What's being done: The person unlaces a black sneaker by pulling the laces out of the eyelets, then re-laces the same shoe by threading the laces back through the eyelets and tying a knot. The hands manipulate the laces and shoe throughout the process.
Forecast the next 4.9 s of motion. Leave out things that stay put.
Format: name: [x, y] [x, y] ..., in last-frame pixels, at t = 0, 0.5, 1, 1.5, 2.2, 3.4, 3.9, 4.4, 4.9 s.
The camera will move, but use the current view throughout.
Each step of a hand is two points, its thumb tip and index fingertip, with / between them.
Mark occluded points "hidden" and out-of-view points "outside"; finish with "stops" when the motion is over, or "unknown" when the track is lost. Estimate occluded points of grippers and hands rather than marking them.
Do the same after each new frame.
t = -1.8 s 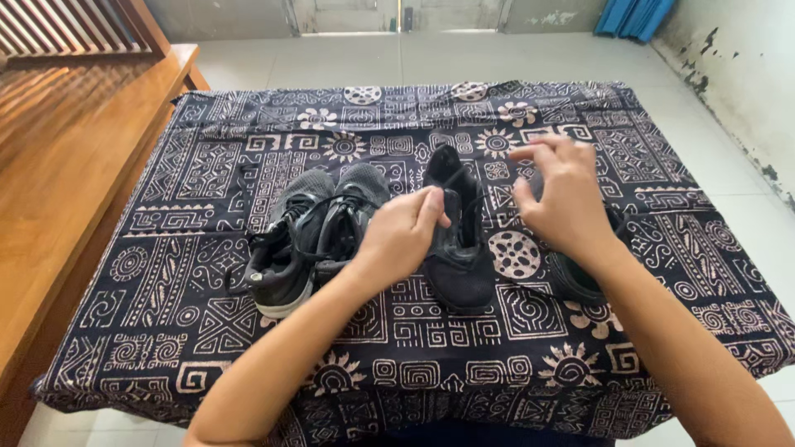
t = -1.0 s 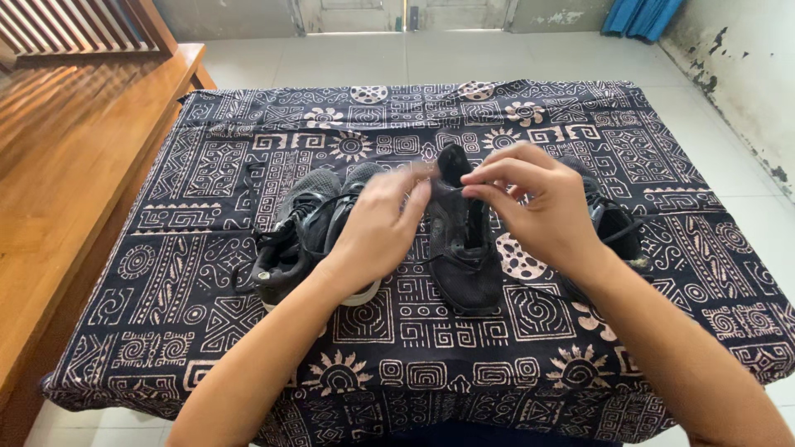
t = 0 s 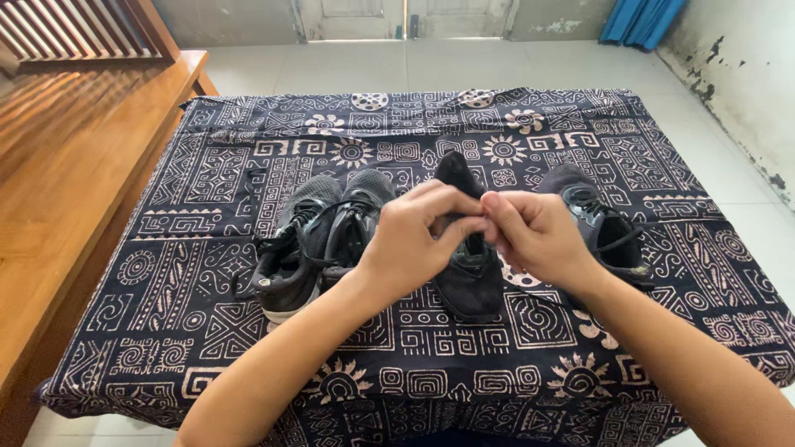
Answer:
black shoelace: [473, 233] [459, 233] [465, 238] [456, 235] [462, 247] stops
left hand: [479, 223]/[474, 212] [451, 220]/[452, 222] [461, 224]/[467, 230] [448, 235]/[447, 225] [446, 255]/[450, 247] [449, 258]/[457, 249] [454, 248]/[460, 228] [447, 253]/[462, 213] [448, 251]/[457, 237]
right hand: [491, 200]/[490, 237] [469, 225]/[462, 212] [475, 218]/[480, 213] [469, 218]/[469, 222] [473, 256]/[473, 248] [471, 251]/[467, 245] [470, 251]/[469, 245] [463, 254]/[461, 243] [466, 247]/[465, 244]

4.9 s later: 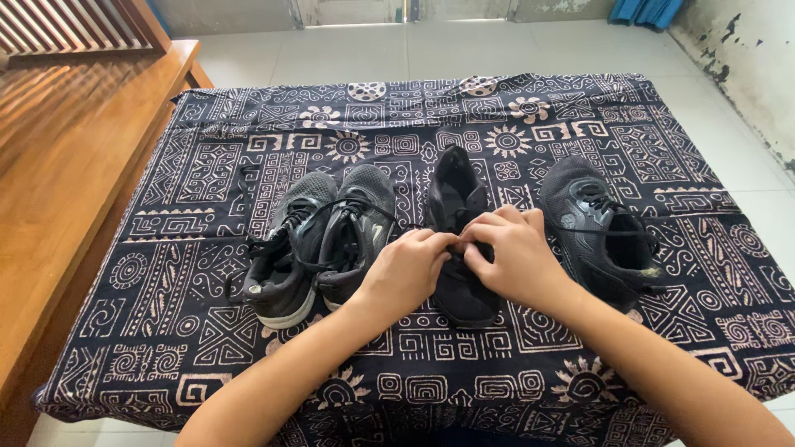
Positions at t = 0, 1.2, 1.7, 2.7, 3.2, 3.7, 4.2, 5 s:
black shoelace: [458, 246] [459, 246] [467, 239] [458, 244] [499, 204] [548, 183] [494, 224] [474, 227]
left hand: [445, 256]/[455, 241] [442, 245]/[452, 242] [436, 242]/[450, 240] [442, 248]/[450, 234] [447, 252]/[455, 253] [433, 257]/[445, 252] [444, 258]/[458, 254] [435, 259]/[438, 256]
right hand: [464, 251]/[464, 248] [462, 253]/[468, 244] [481, 219]/[489, 220] [461, 249]/[469, 244] [526, 170]/[534, 176] [711, 59]/[699, 73] [507, 209]/[525, 181] [476, 218]/[483, 214]

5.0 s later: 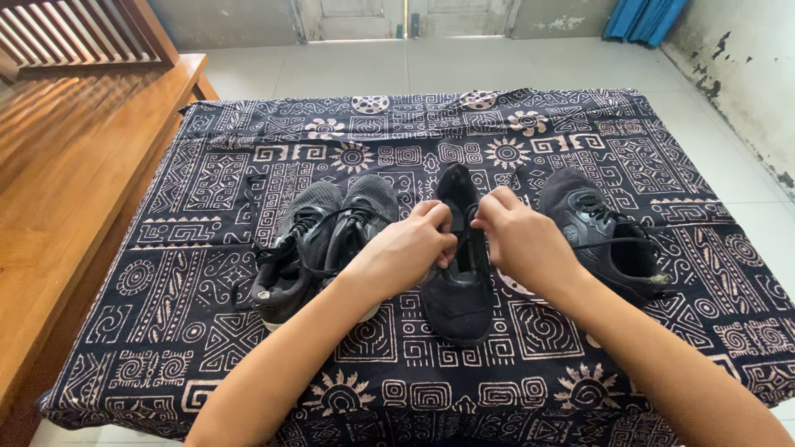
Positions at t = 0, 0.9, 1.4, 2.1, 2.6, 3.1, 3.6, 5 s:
black sneaker: [458, 255] [451, 261] [453, 262] [451, 262] [449, 264] [448, 266] [448, 265] [457, 265]
black shoelace: [476, 231] [478, 206] [464, 218] [468, 240] [466, 244] [461, 247] [454, 252] [500, 225]
left hand: [438, 262]/[441, 259] [428, 266]/[428, 267] [457, 276]/[447, 267] [444, 262]/[438, 255] [442, 264]/[436, 257] [443, 267]/[439, 258] [438, 255]/[438, 245] [457, 265]/[447, 247]
right hand: [478, 223]/[484, 219] [512, 126]/[522, 126] [471, 193]/[474, 168] [465, 282]/[482, 280] [470, 281]/[474, 272] [469, 264]/[474, 251] [476, 277]/[458, 263] [477, 205]/[473, 199]

